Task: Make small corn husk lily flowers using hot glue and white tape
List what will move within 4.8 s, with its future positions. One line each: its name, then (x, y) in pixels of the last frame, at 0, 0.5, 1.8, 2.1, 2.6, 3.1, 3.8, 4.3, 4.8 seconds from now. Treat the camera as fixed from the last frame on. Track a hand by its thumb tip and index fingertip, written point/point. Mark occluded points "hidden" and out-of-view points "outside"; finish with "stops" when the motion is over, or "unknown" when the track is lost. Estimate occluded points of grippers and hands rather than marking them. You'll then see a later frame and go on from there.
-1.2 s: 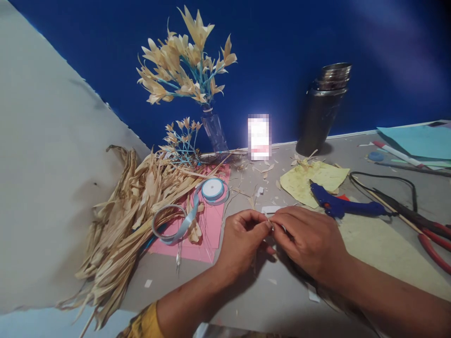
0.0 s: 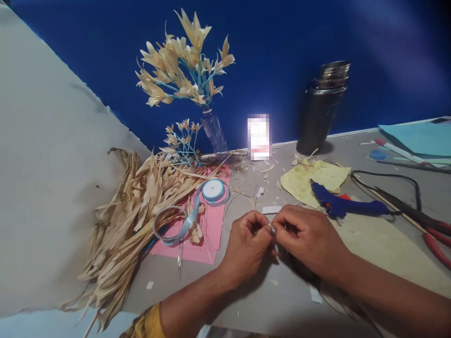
left hand: (275, 229)/(270, 231) (269, 233)/(270, 235) (271, 227)/(271, 232) (275, 226)/(269, 225) (274, 225)/(266, 225) (278, 227)/(269, 228) (279, 228)/(269, 226) (281, 224)/(267, 224) (276, 222)/(266, 221)

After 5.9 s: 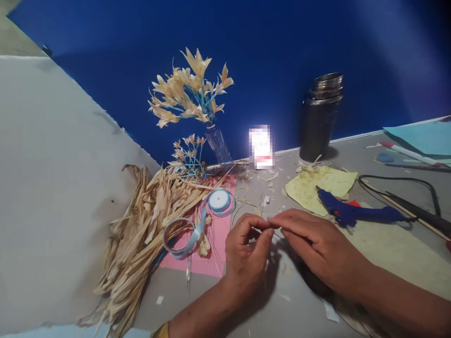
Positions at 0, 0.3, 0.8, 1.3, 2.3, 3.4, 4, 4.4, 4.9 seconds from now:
small piece of white tape: (271, 226) (271, 225) (267, 227) (265, 222) (267, 228) (275, 236) (279, 242) stops
left hand: (270, 229)/(272, 229) (267, 224)/(269, 229) (264, 222)/(268, 224) (260, 226)/(269, 226) (264, 229)/(271, 234) (273, 241)/(274, 247) (276, 243)/(277, 250) (275, 247)/(278, 252) (277, 241)/(278, 250)
right hand: (285, 230)/(262, 229) (285, 225)/(265, 228) (281, 237)/(258, 229) (285, 244)/(262, 227) (289, 249)/(265, 228) (283, 234)/(276, 245) (286, 235)/(286, 249) stops

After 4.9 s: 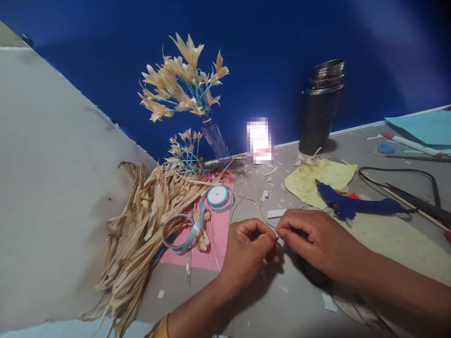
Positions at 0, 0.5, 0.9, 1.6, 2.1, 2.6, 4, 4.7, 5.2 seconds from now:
small piece of white tape: (278, 238) (281, 237) (278, 235) (278, 237) (276, 235) (277, 224) (276, 230) (276, 218) (275, 220)
left hand: (276, 235)/(277, 244) (277, 239)/(280, 248) (276, 238)/(278, 246) (277, 239)/(276, 242) (277, 238)/(274, 242) (275, 233)/(271, 237) (280, 233)/(270, 238) (272, 243)/(264, 244) (191, 222)/(192, 226)
right hand: (284, 229)/(283, 245) (285, 230)/(285, 242) (284, 231)/(285, 245) (284, 230)/(287, 244) (281, 229)/(282, 248) (280, 212)/(288, 228) (283, 224)/(280, 232) (285, 198)/(288, 218) (285, 199)/(287, 219)

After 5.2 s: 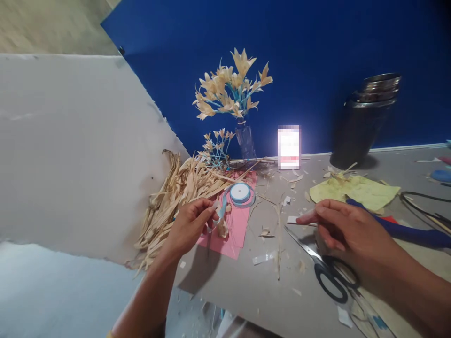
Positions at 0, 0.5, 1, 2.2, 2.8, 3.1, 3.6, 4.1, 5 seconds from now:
small piece of white tape: (297, 222) (298, 219) (300, 218) (285, 227) (283, 228) hidden hidden hidden (291, 222)
small corn husk lily flower: (266, 233) (266, 233) (265, 234) (274, 216) (270, 216) (268, 215) (273, 219) (280, 225) (274, 222)
left hand: (219, 208)/(218, 212) (208, 200)/(212, 203) (260, 237)/(262, 241) (281, 222)/(277, 227) (276, 220)/(275, 225) (274, 220)/(270, 226) (279, 226)/(275, 229) (290, 234)/(293, 228) (284, 233)/(281, 230)
right hand: (311, 204)/(310, 223) (311, 204)/(316, 223) (310, 204)/(306, 220) (312, 233)/(317, 246) (307, 238)/(317, 252) (303, 228)/(313, 243) (305, 230)/(312, 243) (302, 235)/(305, 246) (302, 230)/(307, 242)

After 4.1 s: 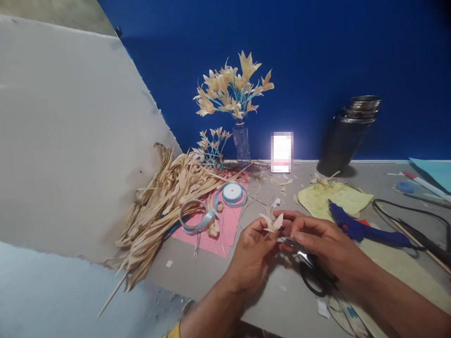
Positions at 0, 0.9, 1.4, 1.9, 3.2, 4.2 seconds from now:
small piece of white tape: hidden (282, 222) (291, 222) (286, 222) (284, 228) (282, 235)
left hand: (283, 233)/(284, 227) (277, 232)/(273, 229) (277, 230)/(272, 231) (280, 227)/(271, 233) (282, 233)/(273, 235) (285, 243)/(266, 237)
right hand: (293, 234)/(294, 244) (293, 229)/(297, 241) (292, 220)/(297, 235) (290, 218)/(289, 230) (289, 224)/(289, 236) (287, 230)/(287, 242)

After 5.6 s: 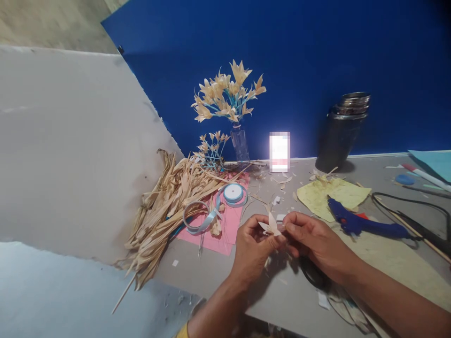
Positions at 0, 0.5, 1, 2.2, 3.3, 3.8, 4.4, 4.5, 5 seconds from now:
small corn husk lily flower: (272, 227) (266, 224) (271, 229) (282, 242) (281, 210) (277, 208) (282, 216) (282, 216) (291, 221)
left hand: (290, 236)/(276, 228) (283, 234)/(275, 234) (289, 242)/(269, 242) unknown
right hand: (283, 222)/(283, 236) (279, 229)/(278, 238) (280, 234)/(279, 245) (279, 254)/(283, 255) (289, 228)/(275, 213) (288, 213)/(284, 218) (289, 216)/(286, 219) (289, 216)/(286, 218) (292, 210)/(295, 220)

